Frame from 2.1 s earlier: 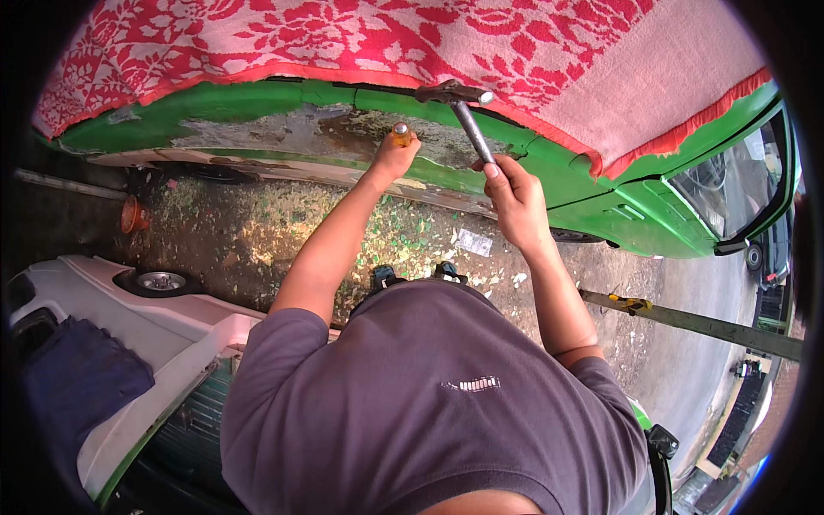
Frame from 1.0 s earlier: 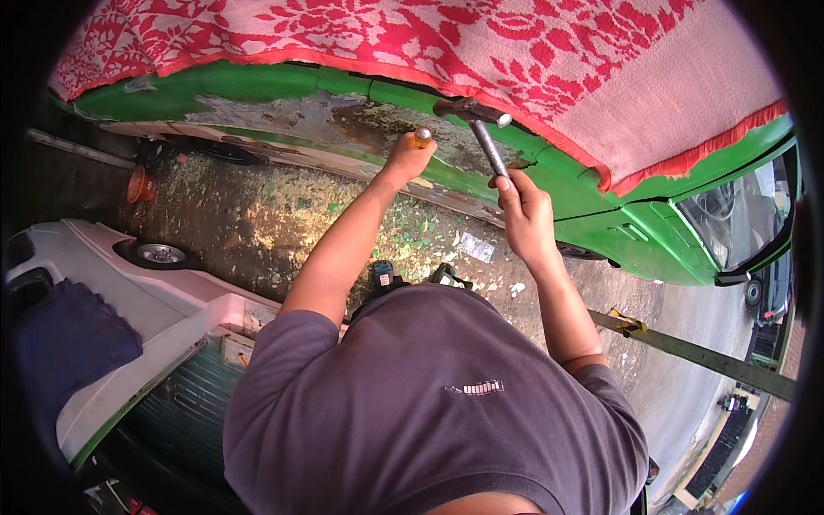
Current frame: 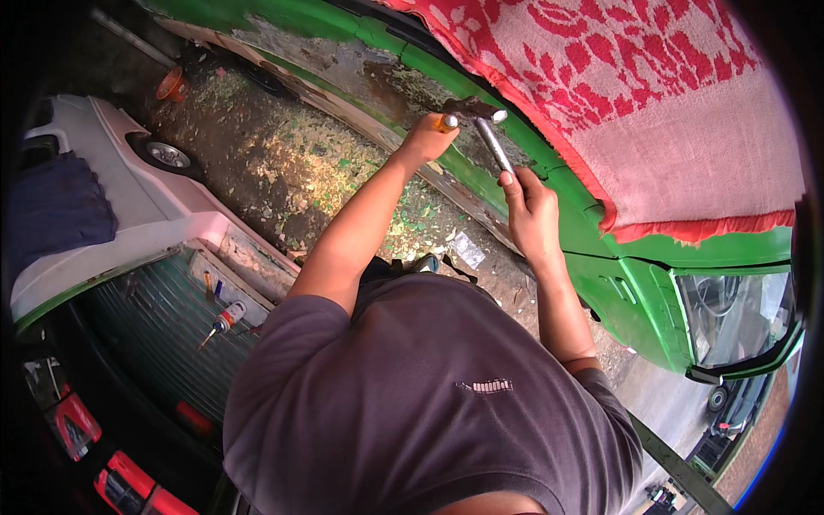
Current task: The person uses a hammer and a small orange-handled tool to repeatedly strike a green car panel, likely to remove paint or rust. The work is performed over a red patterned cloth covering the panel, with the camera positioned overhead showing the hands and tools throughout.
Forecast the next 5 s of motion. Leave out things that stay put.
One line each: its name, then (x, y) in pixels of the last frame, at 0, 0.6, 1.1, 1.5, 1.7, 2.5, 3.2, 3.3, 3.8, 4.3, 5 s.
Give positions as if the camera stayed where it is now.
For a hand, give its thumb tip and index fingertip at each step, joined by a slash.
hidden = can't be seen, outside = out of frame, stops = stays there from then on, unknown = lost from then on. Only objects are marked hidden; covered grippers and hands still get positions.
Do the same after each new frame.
metal hammer: (491, 140) (480, 146) (500, 131) (539, 158) (511, 150) (541, 186) (518, 191) (528, 184) (526, 186) (561, 192) (527, 188)
orange-handled chisel: (445, 125) (446, 118) (450, 122) (445, 123) (440, 127) (456, 139) (472, 145) (473, 146) (478, 143) (472, 145) (465, 146)
left hand: (458, 127)/(449, 130) (457, 125)/(453, 129) (461, 131)/(451, 134) (457, 127)/(450, 131) (454, 128)/(448, 132) (460, 137)/(454, 140) (467, 143)/(464, 144) stops
right hand: (502, 174)/(506, 182) (495, 175)/(500, 189) (496, 167)/(499, 183) (523, 183)/(520, 194) (518, 181)/(519, 192) (520, 205)/(517, 219) (522, 217)/(519, 229) (525, 212)/(520, 229) (534, 214)/(527, 230) (542, 214)/(531, 227) (527, 209)/(524, 220)

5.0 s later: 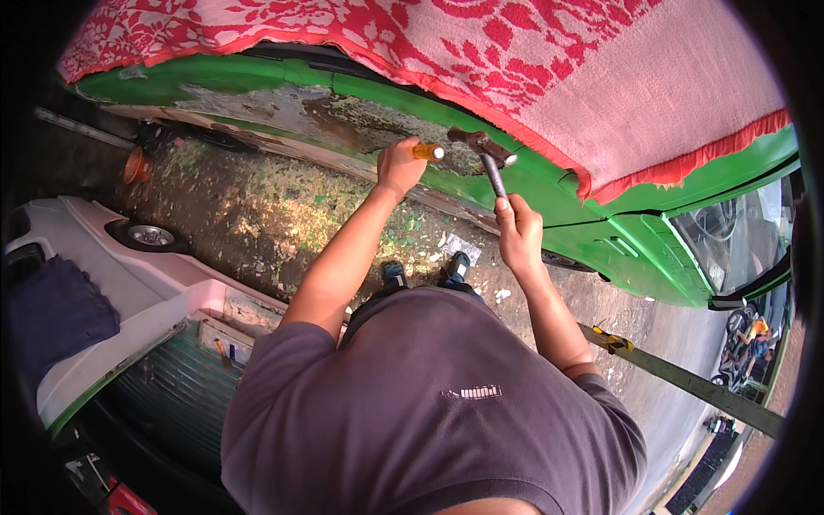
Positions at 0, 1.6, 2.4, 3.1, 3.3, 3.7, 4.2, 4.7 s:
metal hammer: (494, 176) (486, 180) (538, 200) (518, 187) (513, 183) (506, 184) stops
orange-handled chisel: (425, 152) (428, 150) (429, 159) (391, 199) (382, 198) (370, 174) (356, 142) (359, 131)
left hand: (423, 146)/(421, 147) (426, 151)/(423, 148) (425, 155)/(423, 152) (404, 173)/(396, 179) (398, 171)/(392, 178) (389, 156)/(382, 168) (380, 134)/(374, 146) (383, 129)/(379, 138)
right hand: (499, 198)/(500, 209) (490, 204)/(494, 217) (518, 216)/(506, 228) (512, 210)/(503, 224) (507, 207)/(501, 222) (502, 207)/(496, 227) stops

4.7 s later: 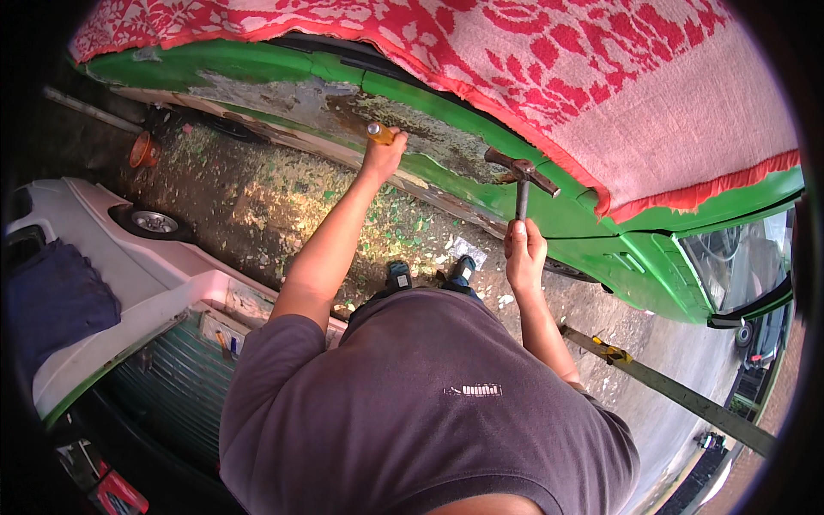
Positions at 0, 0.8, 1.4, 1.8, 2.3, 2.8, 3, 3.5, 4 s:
metal hammer: (521, 198) (461, 159) (449, 152) (446, 140) (500, 135) (468, 166) (503, 170) (479, 181) (525, 188)
orange-handled chisel: (381, 134) (412, 134) (407, 137) (405, 133) (413, 141) (417, 137) (420, 146) (427, 144) (433, 151)
left hand: (406, 133)/(400, 142) (429, 139)/(424, 143) (417, 136)/(414, 144) (419, 135)/(414, 142) (425, 141)/(420, 146) (432, 141)/(426, 145) (433, 146)/(427, 148) (436, 143)/(432, 147) (437, 151)/(433, 155)
right hand: (517, 221)/(510, 237) (480, 193)/(485, 180) (479, 175)/(481, 166) (470, 170)/(474, 162) (495, 178)/(496, 167) (485, 196)/(488, 186) (494, 200)/(492, 189) (495, 207)/(499, 198) (507, 211)/(504, 199)

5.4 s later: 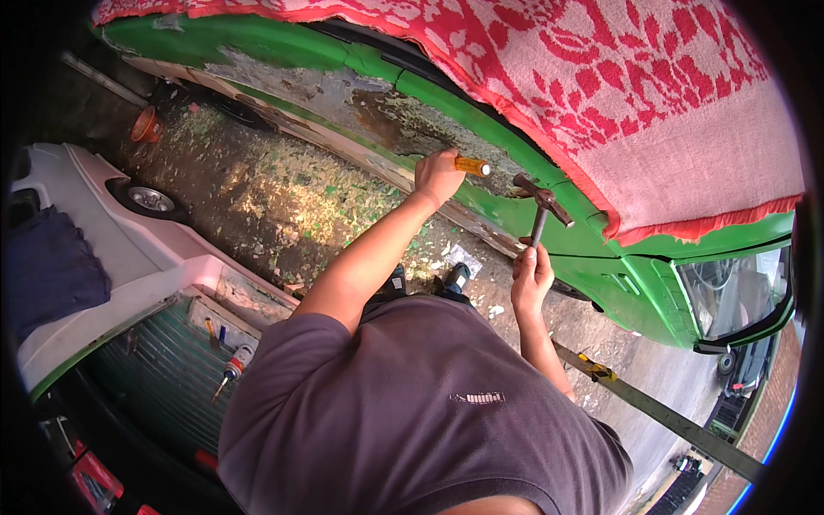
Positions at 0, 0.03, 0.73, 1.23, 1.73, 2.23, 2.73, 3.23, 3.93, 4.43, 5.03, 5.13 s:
metal hammer: (539, 223) (539, 223) (523, 219) (541, 215) (535, 207) (546, 203) (546, 205) (544, 209) (541, 206) (519, 227) (539, 228) (535, 229)
orange-handled chisel: (469, 165) (470, 166) (468, 177) (462, 174) (449, 185) (385, 172) (395, 142) (446, 199) (446, 188) (459, 178) (465, 178) (467, 177)
left hand: (459, 164)/(456, 163) (460, 165)/(457, 165) (463, 171)/(459, 169) (458, 169)/(456, 168) (446, 168)/(445, 173) (409, 159)/(409, 167) (418, 144)/(417, 153) (450, 180)/(442, 184) (446, 174)/(441, 176) (455, 168)/(451, 169) (457, 174)/(458, 172) (457, 171)/(459, 170)
right hand: (522, 246)/(518, 240) (521, 244)/(517, 239) (524, 241)/(522, 238) (537, 236)/(535, 231) (541, 229)/(538, 224) (550, 227)/(544, 224) (550, 231)/(544, 229) (545, 235)/(539, 232) (544, 233)/(538, 230) (528, 250)/(529, 239) (532, 250)/(531, 240) (523, 246)/(523, 237)

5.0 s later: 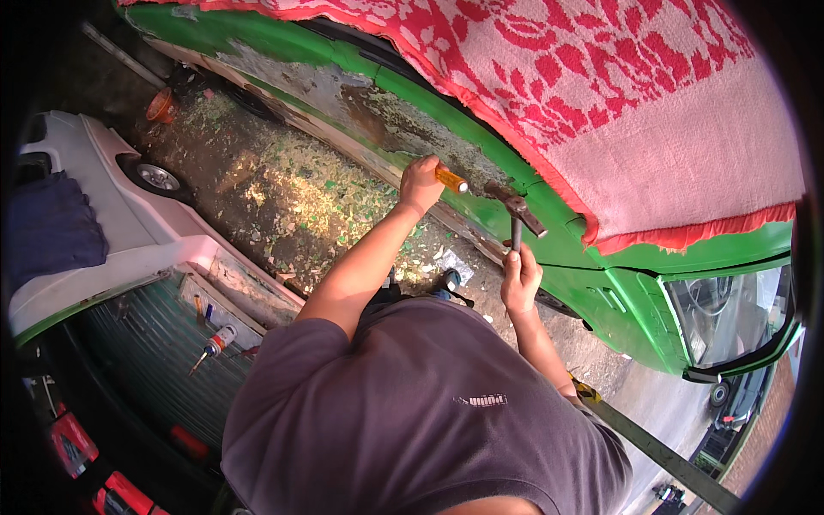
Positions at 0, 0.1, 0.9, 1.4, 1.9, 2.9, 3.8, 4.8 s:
metal hammer: (516, 230) (512, 232) (511, 228) (486, 222) (519, 237) (526, 237) (476, 201) (519, 221)
orange-handled chisel: (448, 178) (450, 176) (442, 174) (449, 175) (446, 186) (390, 145) (428, 157) (432, 161)
left hand: (440, 172)/(441, 171) (441, 170)/(443, 169) (439, 169)/(435, 167) (441, 170)/(438, 168) (440, 176)/(438, 176) (408, 143)/(403, 152) (432, 154)/(426, 153) (433, 158)/(427, 156)
right hand: (506, 252)/(507, 243) (498, 249)/(500, 239) (501, 247)/(500, 237) (488, 243)/(490, 235) (500, 257)/(496, 253) (517, 261)/(513, 258) (487, 224)/(489, 210) (501, 239)/(505, 220)

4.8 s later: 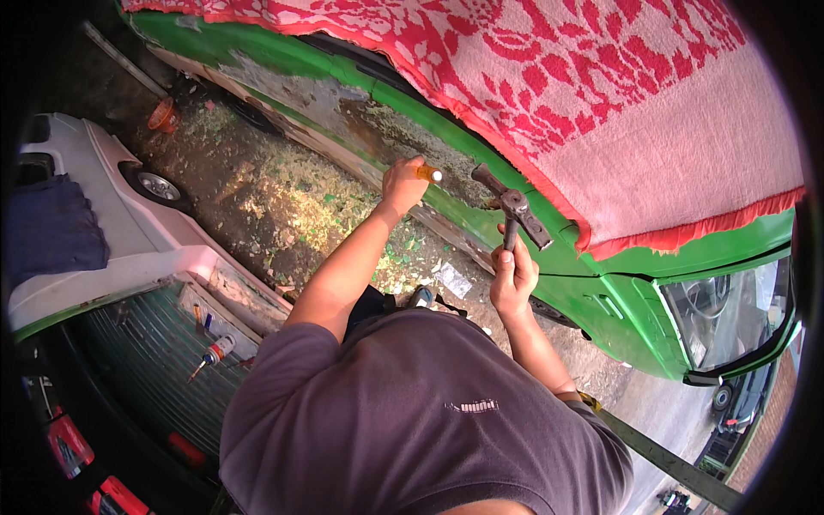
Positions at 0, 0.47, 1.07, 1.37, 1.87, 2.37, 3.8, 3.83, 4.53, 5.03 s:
metal hammer: (511, 228) (484, 221) (490, 212) (480, 205) (393, 155) (400, 135) (483, 192) (483, 191) (443, 175) (398, 150)
orange-handled chisel: (426, 173) (396, 196) (366, 189) (367, 164) (390, 157) (396, 151) (371, 150) (372, 150) (391, 156) (401, 156)
left hand: (427, 169)/(422, 168) (402, 184)/(395, 190) (390, 173)/(390, 182) (391, 159)/(389, 169) (409, 155)/(404, 164) (413, 157)/(409, 163) (395, 153)/(391, 160) (395, 153)/(391, 160) (408, 158)/(402, 167) (415, 157)/(411, 159)
right hand: (494, 246)/(497, 228) (486, 247)/(492, 233) (490, 238)/(493, 226) (480, 232)/(483, 217) (426, 195)/(415, 158) (417, 180)/(413, 144) (485, 235)/(494, 209) (485, 234)/(494, 208) (455, 216)/(460, 186) (418, 195)/(406, 157)

